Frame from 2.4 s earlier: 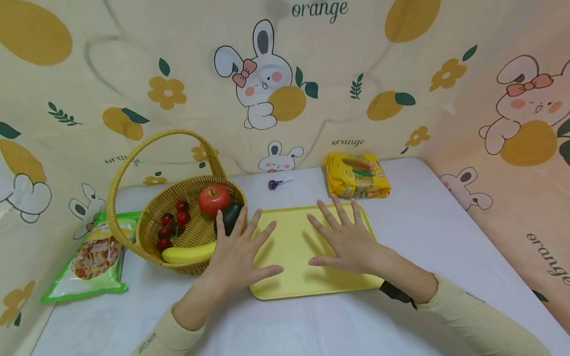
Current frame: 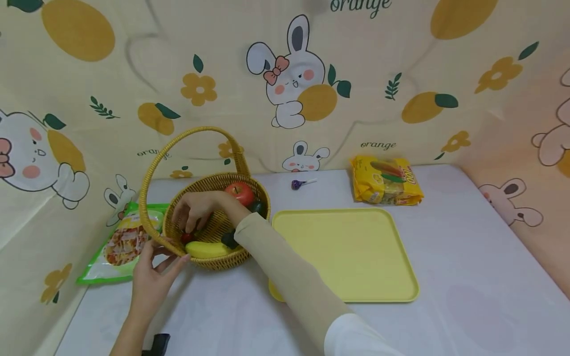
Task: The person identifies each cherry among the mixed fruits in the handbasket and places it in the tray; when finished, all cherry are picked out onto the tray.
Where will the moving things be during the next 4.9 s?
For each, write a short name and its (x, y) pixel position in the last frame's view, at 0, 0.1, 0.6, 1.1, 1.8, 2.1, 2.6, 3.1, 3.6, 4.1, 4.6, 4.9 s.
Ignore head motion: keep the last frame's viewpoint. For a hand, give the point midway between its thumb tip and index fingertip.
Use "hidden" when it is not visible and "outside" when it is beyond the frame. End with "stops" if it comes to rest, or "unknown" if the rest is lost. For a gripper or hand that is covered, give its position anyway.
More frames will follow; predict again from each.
red cherry: (186, 237) (186, 237) (186, 239) (185, 238) (270, 186) (286, 209) (281, 217) stops
red cherry: (189, 225) (189, 225) (189, 225) (189, 225) (189, 225) (189, 225) (189, 225) (189, 225) (189, 225) (189, 225) (189, 233) (189, 238)
right hand: (185, 228) (186, 232) (188, 236) (188, 239) (272, 191) (290, 210) (284, 219) (279, 197) (191, 198) (185, 218) (192, 233) (193, 238)

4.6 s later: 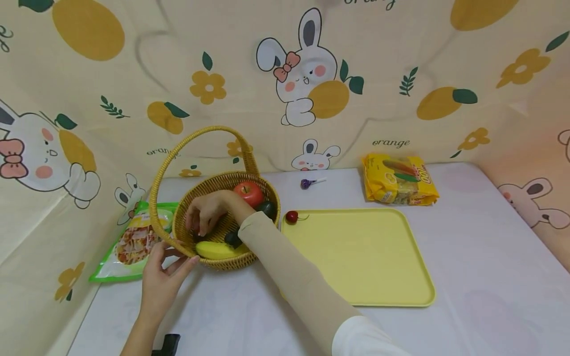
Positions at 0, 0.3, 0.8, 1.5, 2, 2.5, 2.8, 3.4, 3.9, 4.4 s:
red cherry: (198, 233) (199, 238) (197, 210) (314, 209) (315, 214) stops
red cherry: (202, 213) (202, 213) (202, 213) (202, 213) (202, 213) (202, 213) (202, 213) (202, 213) (202, 213) (201, 227)
right hand: (201, 233) (202, 238) (203, 213) (316, 211) (319, 219) (318, 221) (316, 219) (215, 191) (193, 205) (202, 224)

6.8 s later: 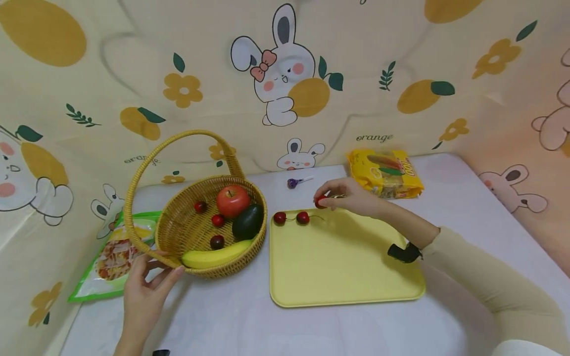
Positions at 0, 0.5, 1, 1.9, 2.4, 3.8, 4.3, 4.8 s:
red cherry: (320, 202) (330, 213) stops
dark red cherry: (217, 241) (217, 241) (217, 241) (217, 241) (217, 241) (257, 197) (351, 208) (356, 217)
right hand: (322, 201) (333, 214) (331, 215) (215, 208) (201, 232) (262, 205) (352, 211) (359, 214)

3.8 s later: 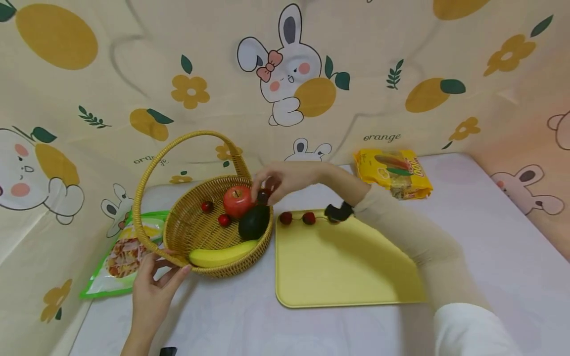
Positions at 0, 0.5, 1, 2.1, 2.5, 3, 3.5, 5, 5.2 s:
dark red cherry: (263, 197) (358, 209) (363, 218) stops
red cherry: (224, 221) (224, 221) (224, 221) (224, 221) (224, 221) (224, 221) (224, 221) (205, 224) (220, 207)
right hand: (268, 205) (359, 212) (365, 215) (201, 225) (206, 234) (197, 227) (196, 226) (213, 231) (224, 218)

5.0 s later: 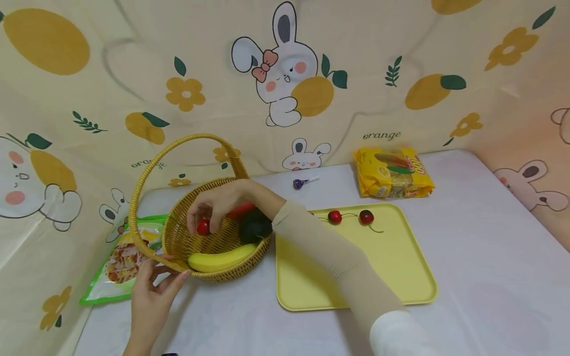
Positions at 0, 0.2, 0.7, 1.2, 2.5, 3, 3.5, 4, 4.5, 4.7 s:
red cherry: (203, 227) (218, 211) (295, 229) (303, 243) hidden (304, 245) stops
red cherry: (206, 210) (206, 210) (206, 210) (206, 210) (206, 210) (204, 216) (202, 223) (200, 229) stops
right hand: (211, 234) (222, 222) (293, 231) (306, 248) (185, 208) (189, 215) (196, 222) (203, 227) (203, 233) (203, 234)

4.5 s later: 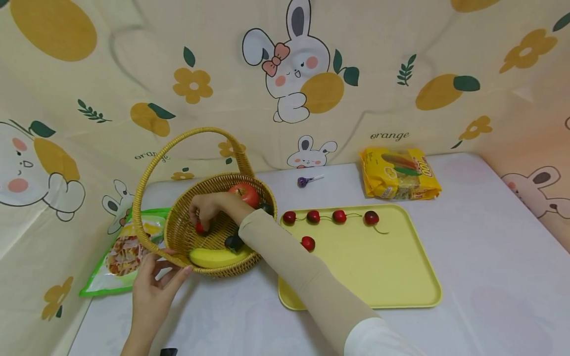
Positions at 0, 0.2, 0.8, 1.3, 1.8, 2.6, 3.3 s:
red cherry: (201, 228) (202, 227) (198, 207) (287, 203) (337, 229) (347, 241) (347, 240)
right hand: (206, 228) (206, 229) (205, 212) (290, 209) (340, 231) (351, 244) (351, 243)

